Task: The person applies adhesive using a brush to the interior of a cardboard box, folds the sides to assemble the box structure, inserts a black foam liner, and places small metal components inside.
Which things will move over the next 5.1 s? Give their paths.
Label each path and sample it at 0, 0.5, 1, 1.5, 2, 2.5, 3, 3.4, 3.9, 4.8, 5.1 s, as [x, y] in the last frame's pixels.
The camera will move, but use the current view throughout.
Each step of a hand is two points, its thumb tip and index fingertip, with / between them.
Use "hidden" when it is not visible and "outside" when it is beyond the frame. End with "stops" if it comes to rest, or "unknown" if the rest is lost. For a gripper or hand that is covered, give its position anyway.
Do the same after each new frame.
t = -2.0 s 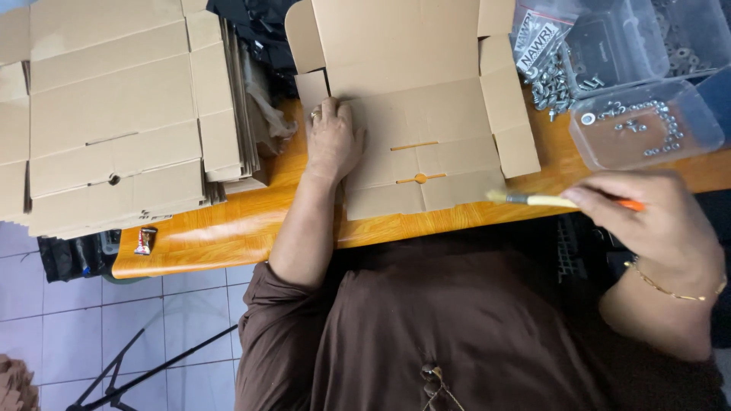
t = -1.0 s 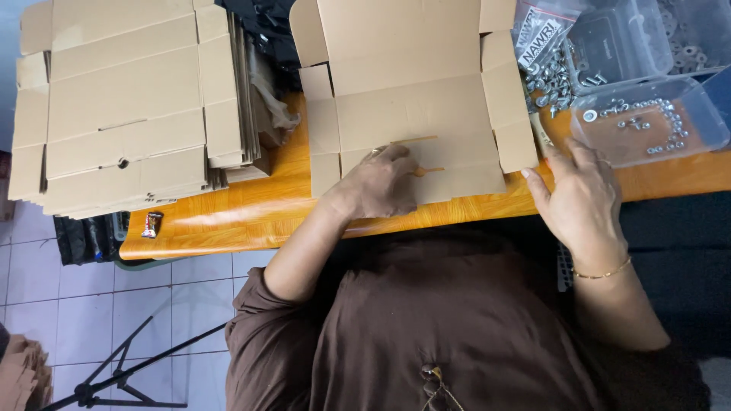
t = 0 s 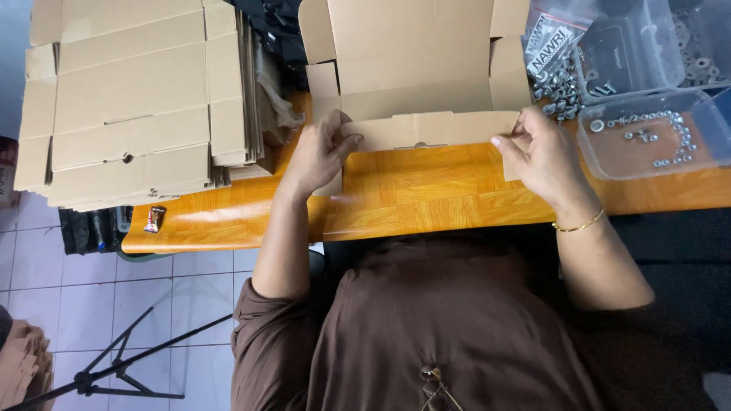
left hand: [354, 140]/[350, 134] [355, 198]/[326, 130] [322, 153]/[324, 150] [340, 152]/[354, 134] [354, 143]/[334, 156] [326, 133]/[317, 117] [335, 148]/[321, 117] [347, 146]/[339, 141] [352, 144]/[329, 129] [351, 142]/[323, 117] [352, 143]/[332, 113]
right hand: [494, 141]/[511, 130] [515, 123]/[520, 112] [525, 123]/[527, 107] [513, 129]/[521, 125] [505, 131]/[520, 133] [539, 175]/[538, 124] [524, 128]/[529, 129] [510, 153]/[505, 131] [482, 144]/[492, 135] [487, 138]/[497, 107] [471, 148]/[488, 110]

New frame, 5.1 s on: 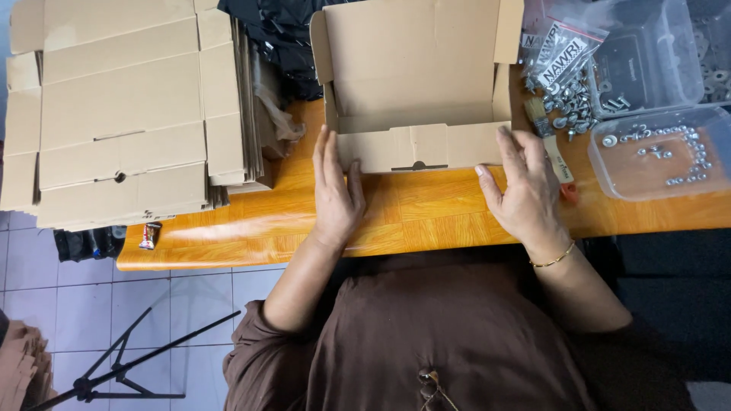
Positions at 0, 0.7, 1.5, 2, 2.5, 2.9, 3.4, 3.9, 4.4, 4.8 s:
left hand: [356, 161]/[334, 131] [385, 173]/[363, 172] [406, 167]/[413, 167] [412, 171]/[409, 170] [395, 184]/[397, 168] [387, 178]/[391, 177] [391, 132]/[384, 105] [347, 96]/[301, 73] [324, 98]/[315, 98] [322, 83]/[325, 87]
right hand: [480, 168]/[498, 129] [467, 168]/[481, 146] [452, 169]/[456, 168] [447, 167]/[454, 165] [447, 179]/[451, 159] [443, 173]/[444, 167] [442, 141]/[452, 126] [472, 112]/[490, 70] [475, 102]/[494, 57] [470, 101]/[500, 46]

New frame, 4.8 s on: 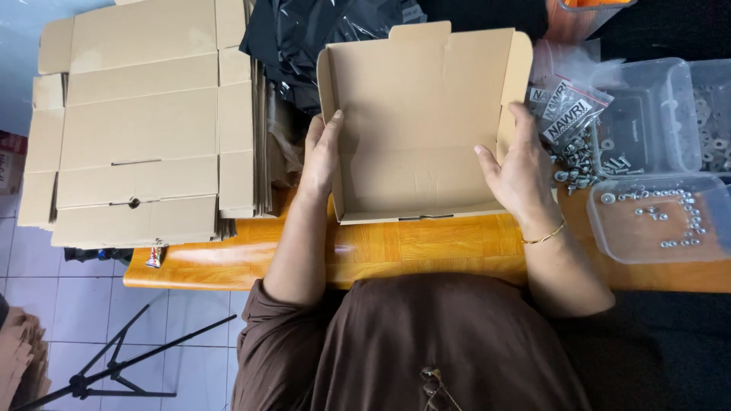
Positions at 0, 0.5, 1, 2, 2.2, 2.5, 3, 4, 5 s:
brown cardboard mailer box: [421, 132] [424, 117] [428, 117] [427, 116] [427, 113] [429, 112] [431, 113] [424, 126] [433, 125]
left hand: [337, 118]/[340, 119] [329, 107]/[340, 108] [338, 116]/[343, 119] [328, 113]/[316, 97] [328, 113]/[329, 109] [331, 114]/[331, 121] [344, 121]/[345, 118] [358, 132]/[344, 123] [335, 128]/[328, 123]
right hand: [480, 149]/[513, 101] [507, 127]/[555, 99] [489, 134]/[519, 103] [517, 121]/[532, 106] [506, 122]/[523, 96] [515, 120]/[530, 90] [503, 128]/[502, 114] [485, 132]/[491, 121] [494, 132]/[558, 92]

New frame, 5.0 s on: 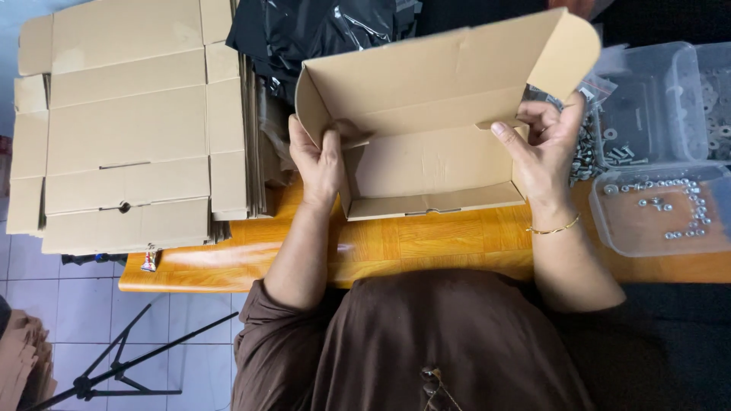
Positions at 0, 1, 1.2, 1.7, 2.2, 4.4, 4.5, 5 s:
paintbrush with orange-tipped handle: hidden hidden hidden hidden hidden [565, 262] [565, 262] [570, 244]
black foam liner with patterned white backing: hidden hidden hidden hidden hidden hidden [493, 174] [454, 250]
left hand: [329, 127]/[321, 122] [374, 146]/[331, 101] [373, 142]/[318, 96] [365, 130]/[308, 96] [435, 234]/[430, 178] [408, 208]/[420, 168] [378, 192]/[416, 165] [401, 244]/[409, 222]
right hand: [492, 127]/[558, 84] [484, 135]/[524, 90] [486, 135]/[537, 84] [498, 126]/[538, 81] [489, 150]/[500, 114] unknown

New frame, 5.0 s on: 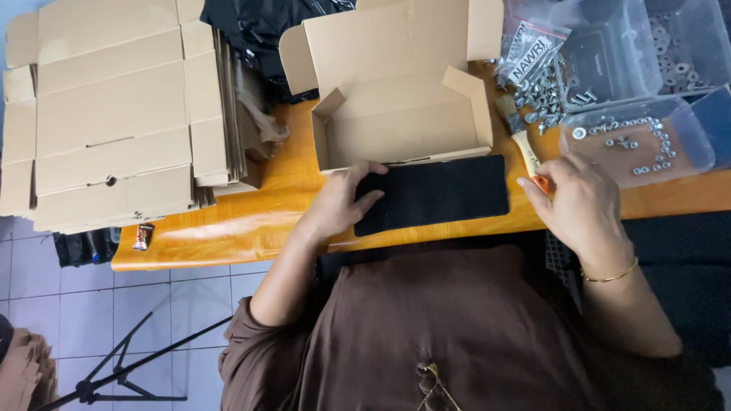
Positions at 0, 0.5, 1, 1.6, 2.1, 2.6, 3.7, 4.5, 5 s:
paintbrush with orange-tipped handle: [523, 144] [519, 155] [535, 167] [509, 159] [448, 162] [446, 181] [527, 154] [476, 198] [484, 187]
black foam liner with patterned white backing: [429, 194] [426, 186] [434, 184] stops
left hand: [380, 193]/[385, 171] [376, 180]/[377, 162] [386, 176]/[374, 159] [404, 190]/[394, 182] [403, 191]/[394, 177] [402, 194]/[395, 176] [401, 205]/[391, 173] [384, 197]/[391, 169] [393, 201]/[385, 168]
right hand: [526, 178]/[543, 172] [529, 182]/[536, 158] [563, 150]/[557, 146] [507, 143]/[505, 164] [451, 167]/[443, 164] [449, 189]/[442, 184] [537, 155]/[547, 152] [500, 208]/[499, 198] [506, 195]/[508, 187]

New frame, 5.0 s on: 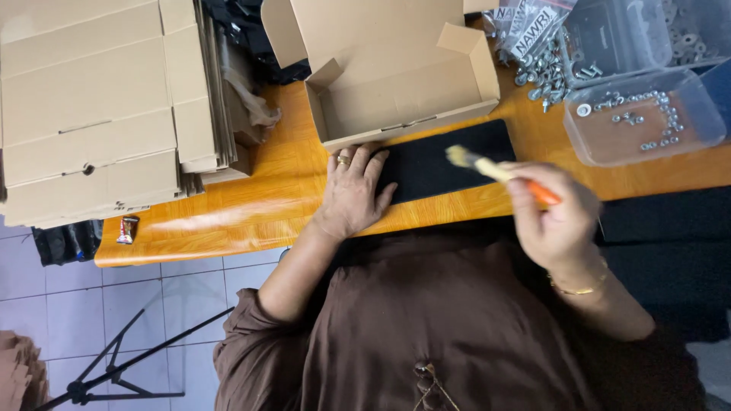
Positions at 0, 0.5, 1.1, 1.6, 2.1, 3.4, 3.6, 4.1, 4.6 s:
paintbrush with orange-tipped handle: [501, 174] [549, 153] [483, 190] [574, 180] [515, 158] [566, 162] [614, 174] [491, 159] [481, 177]
black foam liner with patterned white backing: [436, 164] [435, 170] [452, 188] [452, 184] [440, 174] [441, 169] [467, 184] [437, 170] [436, 175]
left hand: [394, 188]/[385, 153] [396, 195]/[376, 160] [414, 218]/[402, 186] [410, 216]/[402, 173] [401, 210]/[390, 172] [391, 197]/[384, 189] [389, 193]/[372, 203] [385, 168]/[376, 170] [383, 173]/[375, 173]
right hand: [516, 179]/[519, 171] [561, 146]/[567, 142] [502, 193]/[501, 186] [579, 168]/[587, 171] [526, 153]/[532, 152] [586, 157]/[600, 156] [657, 190]/[660, 183] [504, 161]/[512, 154] [495, 180]/[503, 174]

